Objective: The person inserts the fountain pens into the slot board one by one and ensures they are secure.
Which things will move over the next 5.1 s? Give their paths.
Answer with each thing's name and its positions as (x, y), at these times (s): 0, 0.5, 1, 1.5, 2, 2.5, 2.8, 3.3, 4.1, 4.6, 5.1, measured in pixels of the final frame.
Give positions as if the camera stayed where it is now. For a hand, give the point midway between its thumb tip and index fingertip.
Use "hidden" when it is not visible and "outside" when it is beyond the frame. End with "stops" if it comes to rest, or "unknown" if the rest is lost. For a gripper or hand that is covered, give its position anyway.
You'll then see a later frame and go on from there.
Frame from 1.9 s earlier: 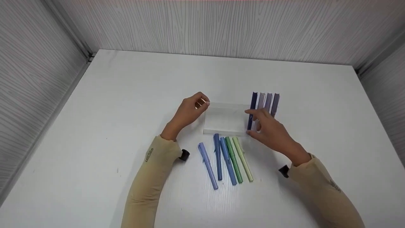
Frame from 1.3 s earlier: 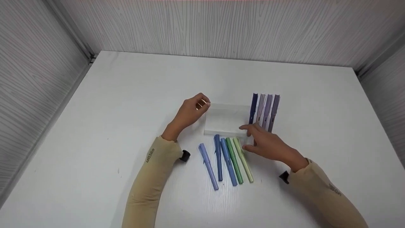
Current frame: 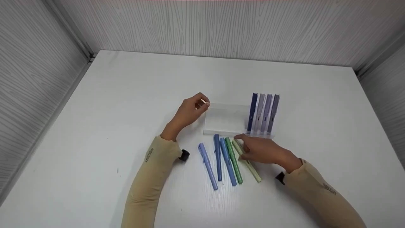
pale yellow-green fountain pen: (247, 161) (248, 160) (250, 161) (251, 154) (247, 139) (247, 126) (249, 119) (250, 113) (249, 111) (246, 113) (246, 114)
right hand: (234, 146) (233, 146) (236, 147) (238, 139) (240, 122) (244, 111) (247, 105) (249, 100) (247, 99) (244, 101) (243, 103)

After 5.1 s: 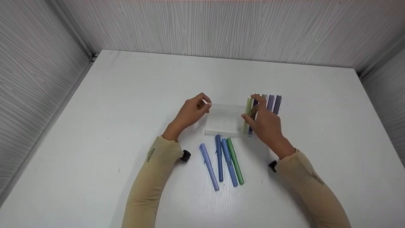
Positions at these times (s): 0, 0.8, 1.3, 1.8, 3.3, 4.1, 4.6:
green fountain pen: (235, 161) (235, 161) (235, 161) (235, 161) (235, 161) (240, 158) (242, 145)
right hand: (245, 103) (244, 101) (239, 113) (230, 133) (226, 147) (229, 141) (234, 128)

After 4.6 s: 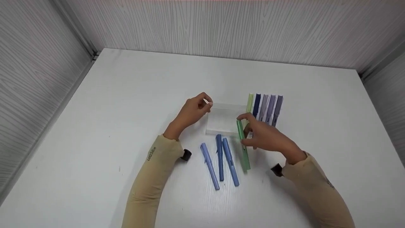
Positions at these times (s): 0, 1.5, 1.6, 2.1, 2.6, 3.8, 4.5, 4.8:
green fountain pen: (244, 145) (245, 117) (245, 116) (245, 114) (244, 114) (242, 113) stops
right hand: (236, 128) (245, 105) (245, 104) (245, 103) (244, 104) (241, 101) (244, 105) (241, 110)

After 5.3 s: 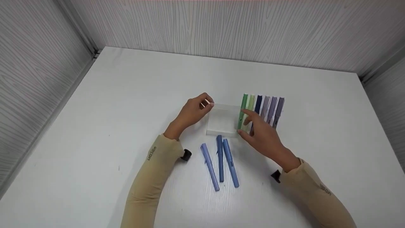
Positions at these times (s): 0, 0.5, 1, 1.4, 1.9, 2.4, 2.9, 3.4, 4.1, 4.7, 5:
medium blue fountain pen: (231, 163) (231, 163) (231, 163) (231, 163) (231, 163) (231, 163) (233, 163) (234, 164) (234, 164) (238, 157) (239, 145)
right hand: (236, 118) (231, 128) (226, 138) (226, 144) (221, 147) (221, 147) (221, 149) (226, 148) (225, 147) (230, 141) (234, 128)

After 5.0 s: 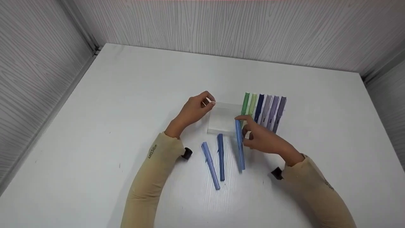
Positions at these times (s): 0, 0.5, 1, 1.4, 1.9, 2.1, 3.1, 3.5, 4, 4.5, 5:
medium blue fountain pen: (240, 144) (241, 125) (241, 116) (243, 112) (240, 112) (240, 113) (237, 113) stops
right hand: (235, 127) (244, 108) (245, 102) (245, 100) (240, 101) (239, 102) (236, 102) (236, 100) (237, 101) (233, 109) (224, 124)

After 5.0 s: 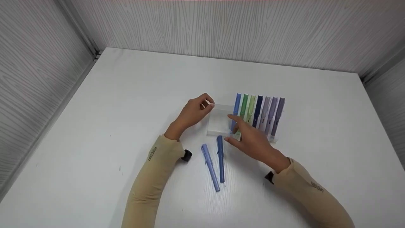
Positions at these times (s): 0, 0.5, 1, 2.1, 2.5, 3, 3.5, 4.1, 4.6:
dark steel-blue fountain pen: (221, 159) (221, 159) (221, 159) (223, 162) (223, 162) (225, 162) (227, 152) (230, 138) (233, 123)
right hand: (224, 125) (218, 137) (215, 142) (215, 146) (215, 146) (216, 145) (219, 134) (224, 120) (230, 108)

